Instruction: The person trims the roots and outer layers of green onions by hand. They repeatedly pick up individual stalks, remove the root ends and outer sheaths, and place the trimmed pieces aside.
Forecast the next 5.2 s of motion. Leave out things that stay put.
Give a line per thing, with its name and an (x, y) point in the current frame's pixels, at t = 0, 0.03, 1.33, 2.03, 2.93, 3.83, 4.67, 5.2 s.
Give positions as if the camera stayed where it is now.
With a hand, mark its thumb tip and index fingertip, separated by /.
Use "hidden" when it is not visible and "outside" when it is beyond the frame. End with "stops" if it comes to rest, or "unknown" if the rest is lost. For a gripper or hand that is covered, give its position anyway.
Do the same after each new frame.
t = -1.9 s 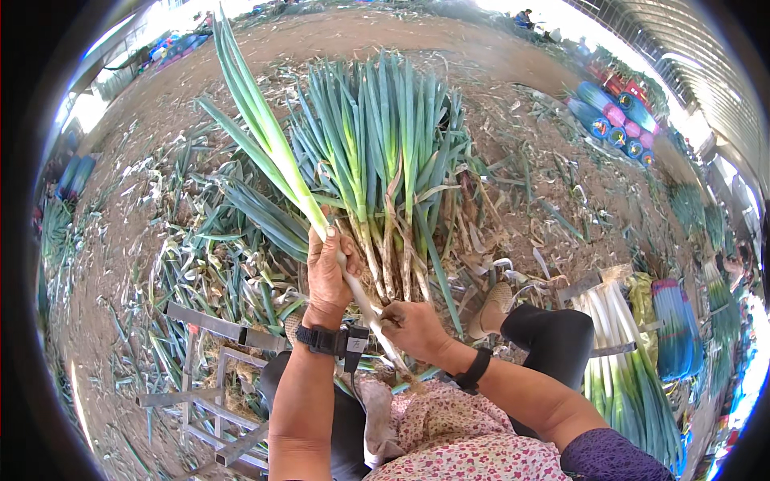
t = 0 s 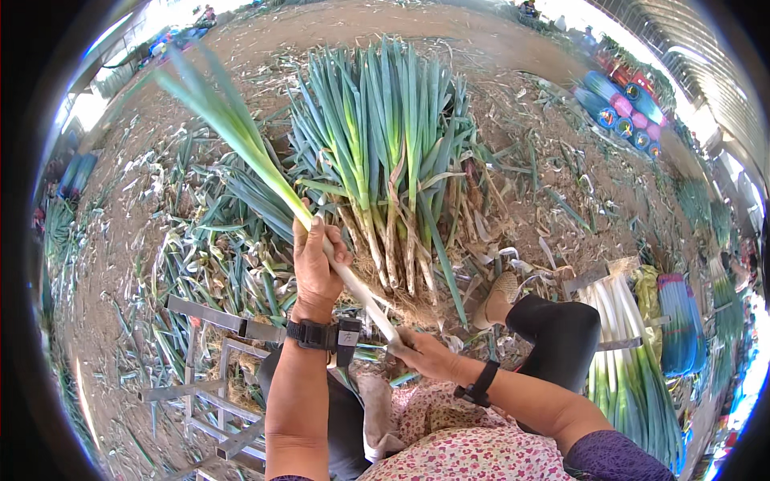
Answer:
slender green onion: (308, 221) (306, 222) (258, 259) (265, 246) (201, 276) (185, 299) (193, 312) (199, 303)
left hand: (313, 215)/(313, 202) (313, 216)/(311, 202) (294, 284)/(273, 250) (258, 278)/(290, 221) (204, 317)/(223, 259) (180, 321)/(244, 329) (189, 319)/(257, 337) (183, 321)/(247, 319)
right hand: (391, 353)/(390, 346) (391, 352)/(390, 345) (383, 384)/(374, 374) (429, 368)/(423, 355) (387, 375)/(392, 368) (351, 408)/(344, 399) (397, 369)/(399, 357) (367, 416)/(367, 408)

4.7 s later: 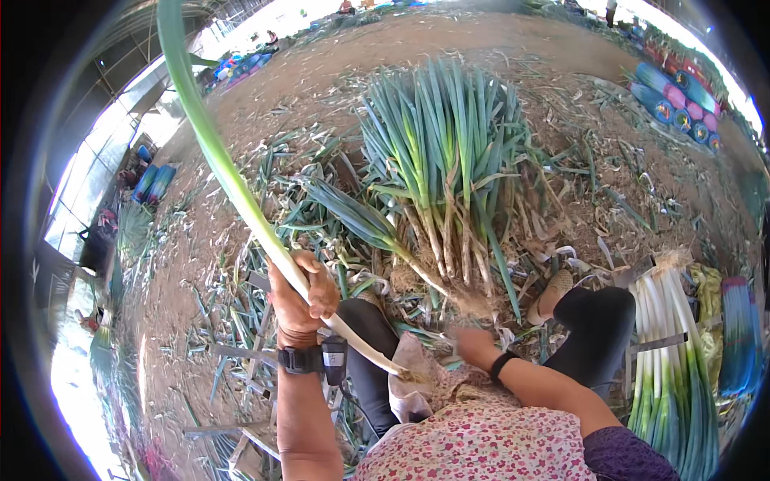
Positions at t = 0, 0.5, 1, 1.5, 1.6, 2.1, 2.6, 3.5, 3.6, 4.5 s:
slender green onion: (272, 247) (277, 253) (203, 317) outside outside hidden hidden hidden hidden hidden
thick green onion: hidden hidden hidden hidden hidden hidden hidden (466, 181) (462, 192) (377, 212)
left hand: (268, 254)/(312, 266) (263, 258)/(308, 259) (183, 313)/(208, 299) outside outside (268, 465)/(251, 464) (324, 221)/(332, 217) (361, 208)/(370, 206) (385, 204)/(396, 204) (383, 210)/(385, 212)
right hand: (441, 346)/(446, 337) (400, 375)/(401, 367) (473, 368)/(468, 363) (501, 290)/(500, 291) (501, 292)/(499, 292) (495, 300)/(498, 292) (464, 299)/(470, 294) (484, 224)/(472, 231) (481, 242)/(467, 256) (465, 284)/(474, 278)

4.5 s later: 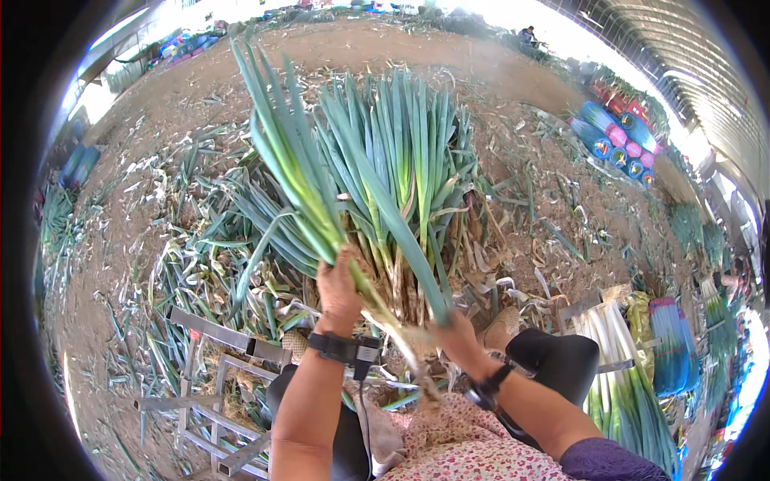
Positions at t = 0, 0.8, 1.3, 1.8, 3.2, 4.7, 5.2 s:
thick green onion: (337, 247) (397, 265) (353, 243) (369, 249) (342, 249) (339, 246) (356, 241)
broad onion leaf: hidden (348, 268) (514, 300) (534, 292) stops
long narrow onion leaf: hidden hidden hidden hidden (552, 231) (506, 272) (506, 272)
left hand: (346, 246)/(345, 247) (390, 266)/(397, 258) (340, 236)/(358, 236) (354, 241)/(376, 245) (325, 235)/(349, 229) (310, 232)/(350, 218) (349, 246)/(369, 235)
right hand: (429, 328)/(437, 321) (403, 302)/(405, 290) (488, 330)/(491, 326) (405, 327)/(402, 319) (501, 279)/(506, 274) (393, 327)/(400, 307) (386, 295)/(391, 278)

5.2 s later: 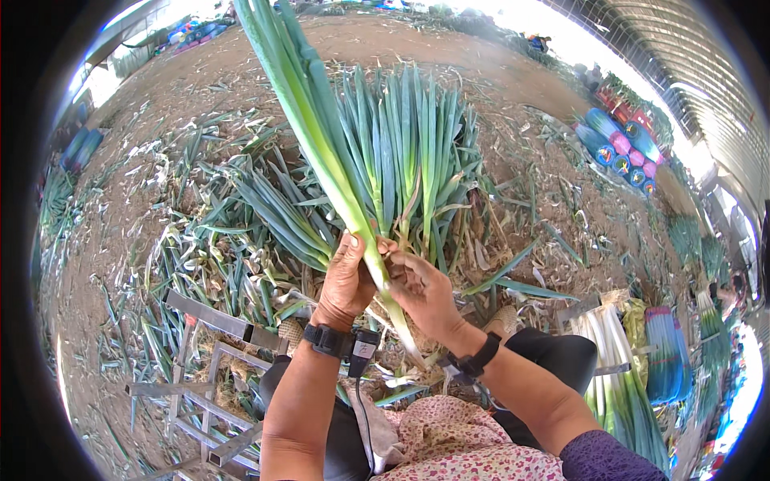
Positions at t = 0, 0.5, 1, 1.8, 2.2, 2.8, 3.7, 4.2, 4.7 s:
thick green onion: (361, 231) (371, 232) (348, 227) (310, 224) (322, 224) (326, 228) (273, 238) (253, 256) (187, 295)
left hand: (354, 235)/(374, 225) (371, 238)/(384, 228) (347, 225)/(346, 213) (299, 206)/(309, 196) (338, 220)/(338, 209) (330, 218)/(333, 216) (265, 214)/(266, 215) (237, 234)/(242, 239) (184, 272)/(164, 260)
right hand: (388, 287)/(394, 270) (393, 275)/(397, 266) (398, 304)/(395, 296) (406, 346)/(410, 323) (394, 339)/(401, 331) (399, 337)/(406, 334) (474, 387)/(465, 373) (451, 426)/(447, 419) (370, 402)/(362, 384)

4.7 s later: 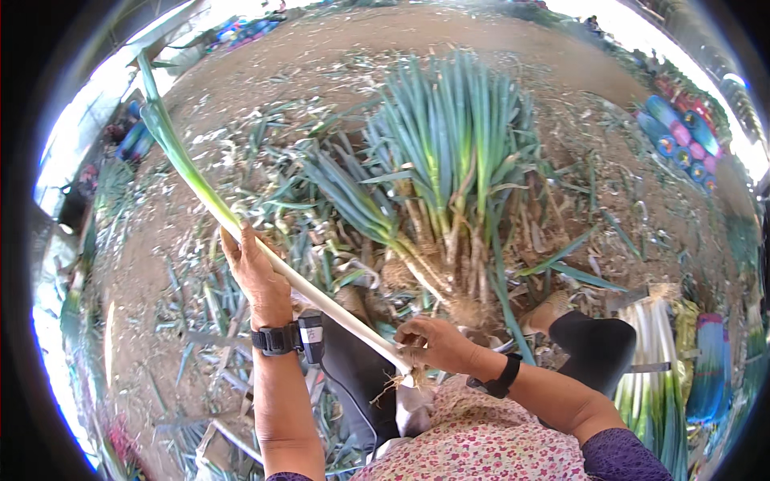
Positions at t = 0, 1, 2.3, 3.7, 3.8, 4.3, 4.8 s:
thick green onion: (250, 243) (217, 294) (230, 285) (237, 275) (235, 272) (237, 259) (232, 262)
left hand: (250, 225)/(233, 218) (216, 283)/(194, 273) (221, 280)/(227, 258) (242, 273)/(243, 255) (238, 269)/(241, 253) (227, 262)/(247, 251) (237, 255)/(243, 255)
right hand: (403, 355)/(399, 338) (386, 389)/(389, 380) (389, 372)/(392, 363) (389, 378)/(393, 367) (428, 390)/(428, 377) (391, 358)/(397, 347) (394, 369)/(401, 363)

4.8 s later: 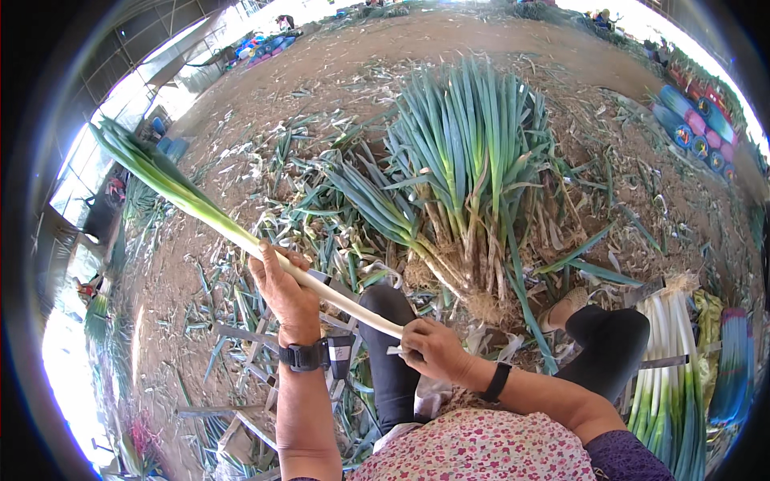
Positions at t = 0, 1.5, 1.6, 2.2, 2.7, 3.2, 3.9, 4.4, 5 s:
thick green onion: (259, 250) (254, 260) (254, 259) (265, 256) (265, 285) (229, 311) (254, 365) (266, 330) (266, 330)
leafy green onion: (415, 232) (415, 232) (415, 232) (415, 232) (415, 232) (415, 232) (415, 232) (415, 232) (401, 210)
pale wiping cloth: (432, 394) (432, 394) (432, 394) (432, 394) (427, 393) (453, 368) (474, 371) (469, 377) (469, 377)
left hand: (263, 243)/(268, 245) (236, 254)/(250, 244) (236, 256)/(250, 243) (251, 237)/(257, 242) (248, 264)/(259, 272) (192, 305)/(205, 308) (240, 363)/(254, 368) (293, 200)/(303, 195) (365, 212)/(369, 211)
right hand: (404, 353)/(410, 347) (423, 333)/(425, 319) (419, 331)/(423, 318) (442, 361)/(437, 352) (463, 342)/(459, 342) (506, 320)/(502, 314) (522, 325)/(519, 319) (459, 283)/(468, 273) (448, 264)/(452, 265)

